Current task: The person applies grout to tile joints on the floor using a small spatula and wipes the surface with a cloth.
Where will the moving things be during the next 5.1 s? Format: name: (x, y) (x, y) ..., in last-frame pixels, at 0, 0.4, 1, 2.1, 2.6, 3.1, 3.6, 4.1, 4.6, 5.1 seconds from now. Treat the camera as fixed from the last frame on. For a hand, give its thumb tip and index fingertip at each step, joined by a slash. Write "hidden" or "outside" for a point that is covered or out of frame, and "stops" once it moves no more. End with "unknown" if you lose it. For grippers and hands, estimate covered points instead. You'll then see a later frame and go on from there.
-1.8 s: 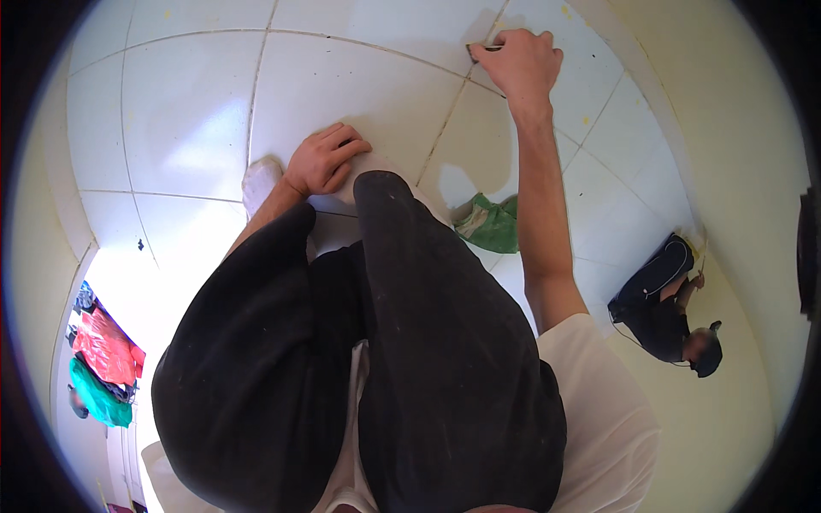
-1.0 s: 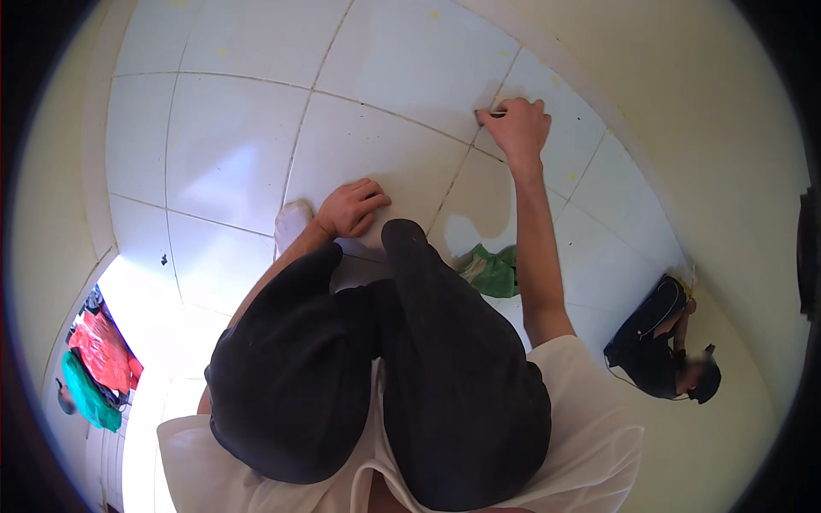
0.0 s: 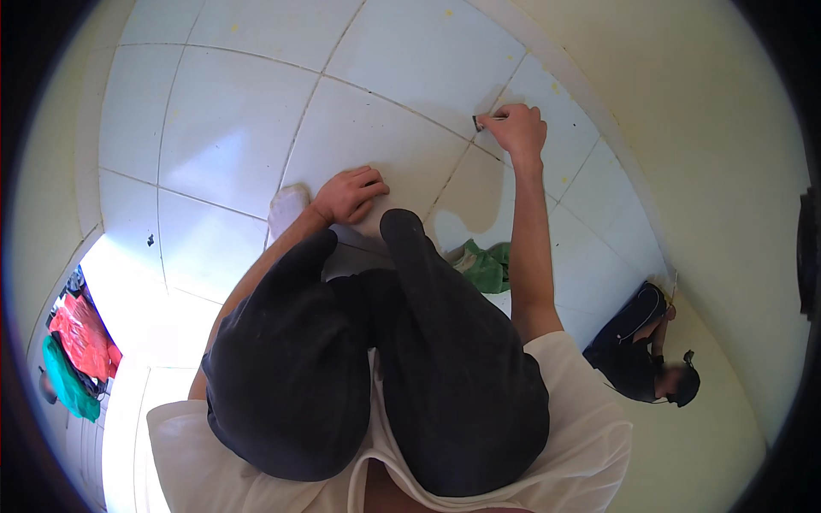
small metal spatula: (490, 119) (492, 120) (489, 119) (497, 115) (481, 122) (468, 114) (469, 117) (507, 119) (447, 87) (350, 26)
left hand: (368, 203)/(385, 191) (368, 202)/(385, 192) (368, 202)/(385, 192) (368, 202)/(384, 191) (367, 202)/(384, 191) (368, 202)/(384, 191) (367, 200)/(383, 192) (356, 178)/(370, 171) (217, 209)/(218, 201) (216, 211)/(212, 201)
right hand: (481, 122)/(496, 124) (485, 121)/(501, 123) (484, 120)/(498, 124) (483, 115)/(505, 118) (468, 122)/(488, 128) (456, 115)/(472, 114) (454, 119)/(480, 111) (497, 118)/(524, 125) (459, 88)/(468, 79) (374, 11)/(370, 11)

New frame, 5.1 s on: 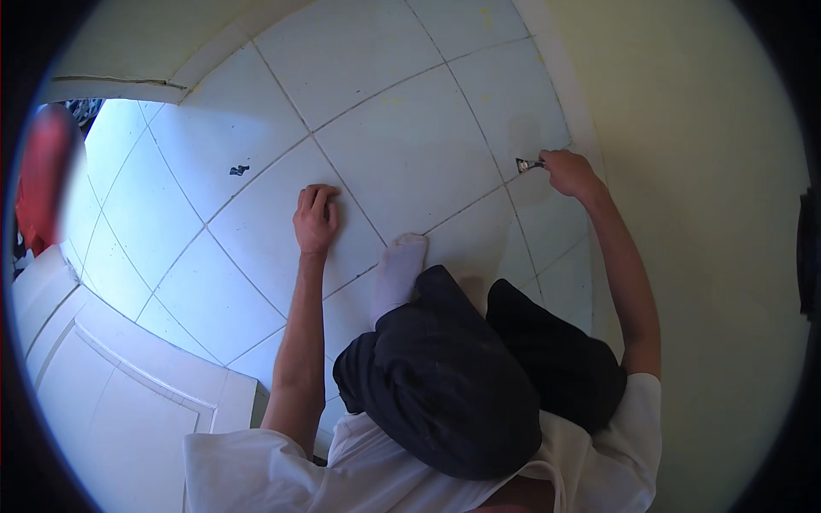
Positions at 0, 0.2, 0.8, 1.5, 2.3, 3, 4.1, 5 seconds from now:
small metal spatula: (530, 164) (516, 170) (494, 116) (519, 192) hidden hidden (515, 187) (479, 149)
green cloth: hidden hidden hidden hidden hidden (544, 202) (536, 204) (521, 163)
left hand: (326, 203)/(333, 193) (324, 206)/(330, 196) (318, 207)/(320, 185) (311, 206)/(310, 187) stops
right hand: (552, 170)/(547, 166) (539, 166)/(533, 163) (502, 122)/(502, 116) (523, 204)/(535, 211) (454, 267)/(454, 271) (508, 181)/(504, 180) (511, 200)/(508, 201) (483, 169)/(480, 167)

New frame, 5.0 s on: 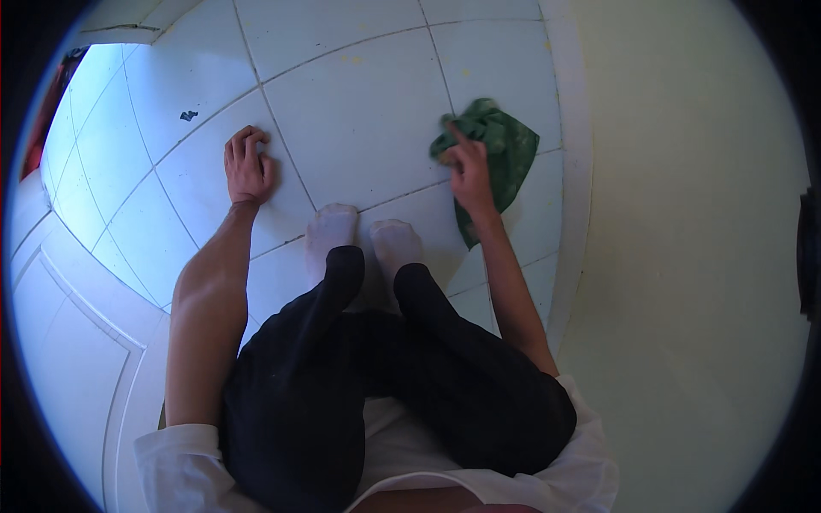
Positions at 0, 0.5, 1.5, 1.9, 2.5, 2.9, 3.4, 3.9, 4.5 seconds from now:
small metal spatula: (453, 131) (477, 186) (517, 75) (471, 93) (456, 109) (456, 109) (464, 105) (494, 89) (468, 89)
green cloth: (494, 156) (506, 191) (525, 163) stops
right hand: (452, 154)/(450, 151) (472, 202)/(471, 207) (510, 86)/(507, 85) (467, 98)/(467, 89) (461, 124)/(456, 108) (461, 124)/(457, 108) (463, 117)/(465, 102) (494, 103)/(496, 89) (464, 104)/(469, 88)

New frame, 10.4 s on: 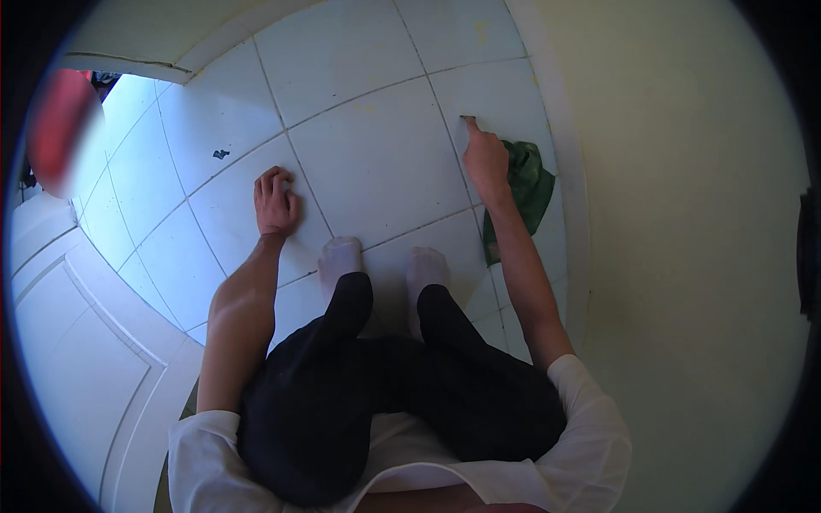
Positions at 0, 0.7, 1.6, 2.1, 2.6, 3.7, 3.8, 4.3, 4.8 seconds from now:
small metal spatula: (470, 122) (471, 115) (471, 116) (473, 116) (469, 127) (449, 110) stops
right hand: (473, 143)/(473, 119) (477, 136)/(472, 113) (478, 134)/(473, 121) (478, 132)/(473, 126) (473, 134)/(474, 130) (450, 126)/(454, 116) (452, 123)/(456, 114) stops

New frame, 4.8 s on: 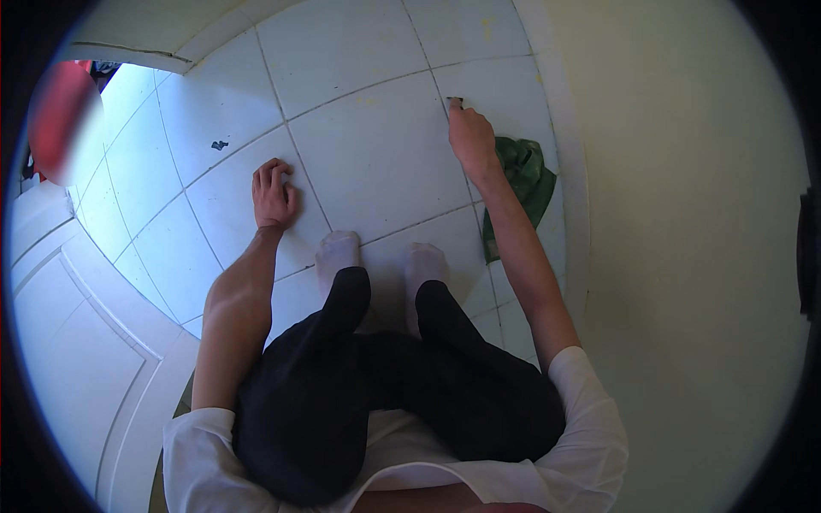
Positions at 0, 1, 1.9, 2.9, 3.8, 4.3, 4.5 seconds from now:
small metal spatula: (455, 104) (448, 101) (444, 106) (452, 106) (504, 109) (407, 116) (411, 124)
right hand: (459, 121)/(458, 108) (453, 117)/(455, 108) (445, 123)/(449, 110) (451, 118)/(454, 103) (502, 107)/(505, 105) (414, 130)/(408, 123) (426, 132)/(415, 126)

